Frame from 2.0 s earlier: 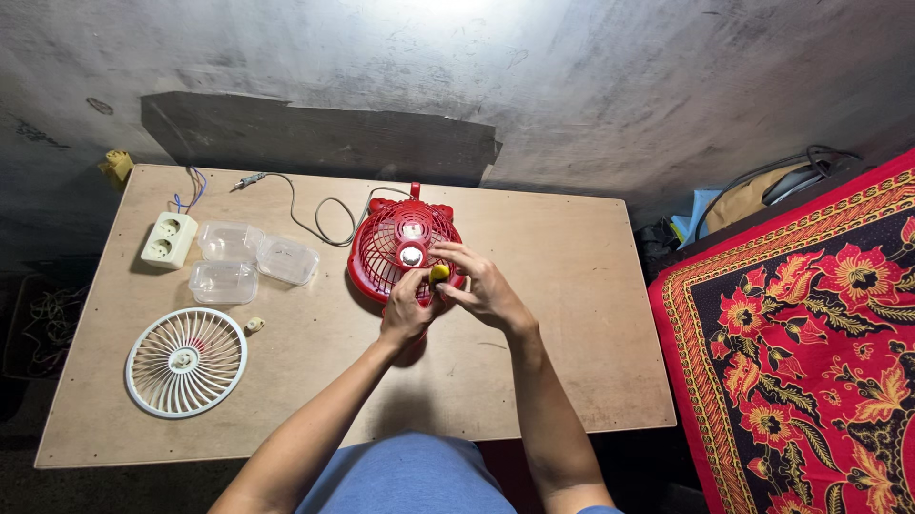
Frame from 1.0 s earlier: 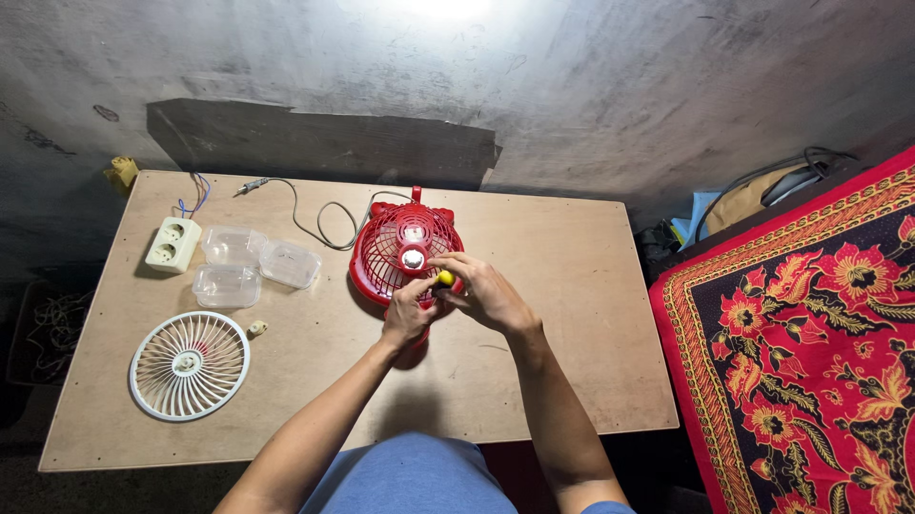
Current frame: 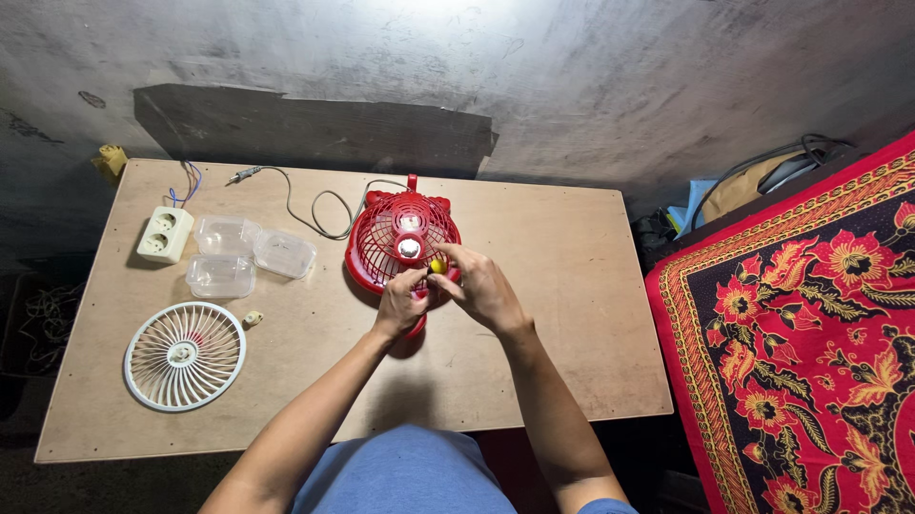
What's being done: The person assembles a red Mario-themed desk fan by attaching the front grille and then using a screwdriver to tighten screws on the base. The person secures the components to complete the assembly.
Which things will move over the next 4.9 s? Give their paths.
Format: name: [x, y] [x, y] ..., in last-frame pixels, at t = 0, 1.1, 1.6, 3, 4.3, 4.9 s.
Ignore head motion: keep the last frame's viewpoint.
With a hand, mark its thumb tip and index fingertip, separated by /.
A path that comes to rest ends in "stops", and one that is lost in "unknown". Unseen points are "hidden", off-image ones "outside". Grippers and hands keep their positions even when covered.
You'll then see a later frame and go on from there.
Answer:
right hand: [433, 280]/[437, 252] [431, 273]/[435, 252] [437, 283]/[444, 269] [428, 276]/[452, 268] [436, 287]/[424, 269] [425, 280]/[434, 256]

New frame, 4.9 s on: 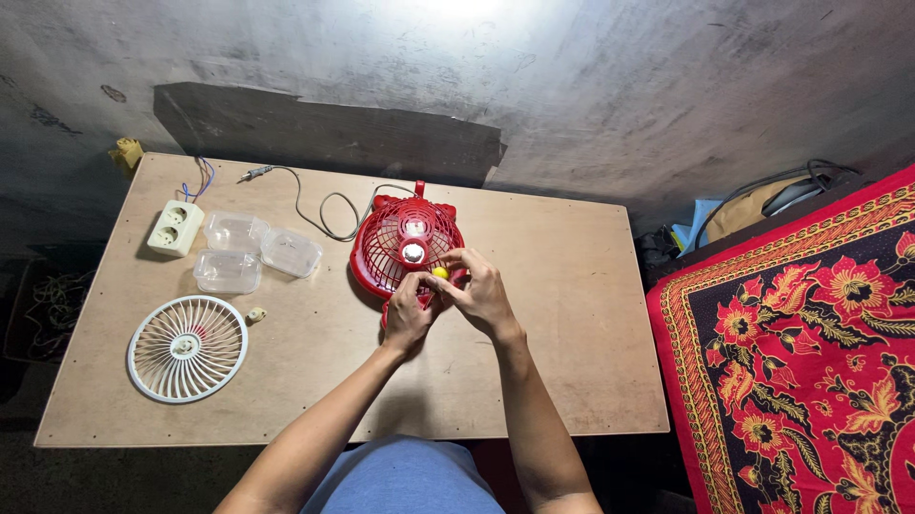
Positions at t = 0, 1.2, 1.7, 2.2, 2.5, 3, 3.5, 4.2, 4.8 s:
left hand: [453, 295]/[430, 279] [443, 297]/[441, 271] [441, 292]/[431, 281] [438, 299]/[439, 262] [436, 293]/[427, 281] [438, 299]/[437, 277] [439, 292]/[427, 278] [447, 301]/[428, 265] [440, 295]/[437, 279]

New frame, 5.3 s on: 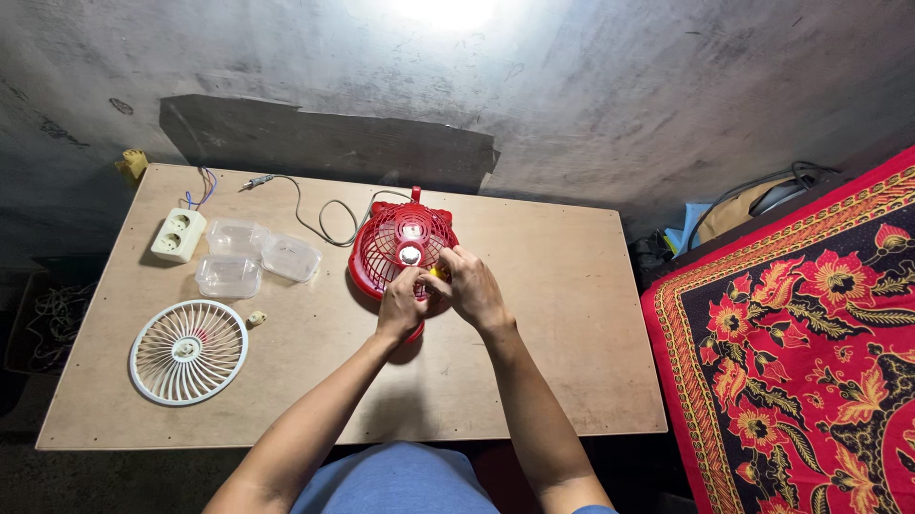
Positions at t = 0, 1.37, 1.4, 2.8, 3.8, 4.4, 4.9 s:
left hand: [437, 290]/[429, 277] [446, 292]/[440, 275] [447, 292]/[440, 275] [452, 302]/[433, 263] [451, 297]/[433, 269] [443, 294]/[435, 275] [439, 295]/[427, 270]
right hand: [423, 277]/[441, 266] [430, 290]/[420, 266] [431, 291]/[420, 268] [431, 280]/[448, 268] [429, 276]/[448, 270] [431, 290]/[424, 262] [427, 276]/[447, 271]

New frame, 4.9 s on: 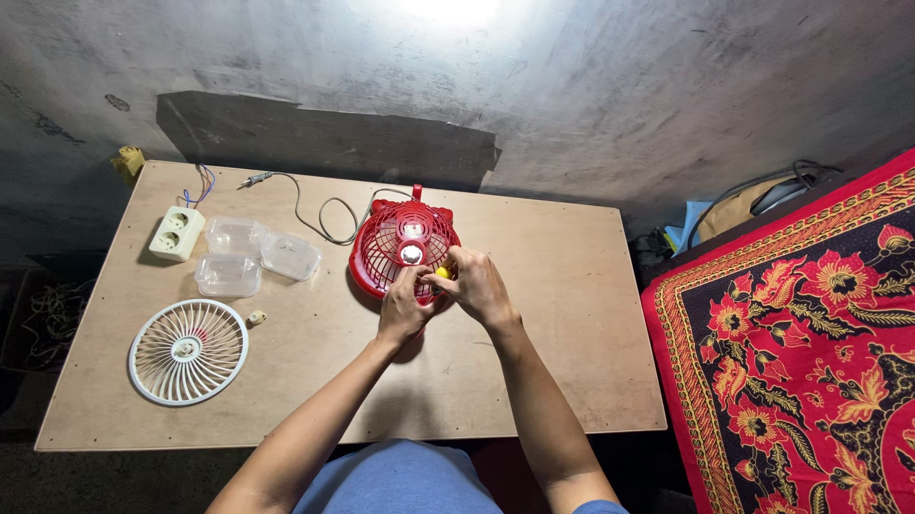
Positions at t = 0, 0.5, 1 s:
right hand: [427, 277]/[447, 272] [434, 293]/[425, 263] [425, 277]/[448, 273]

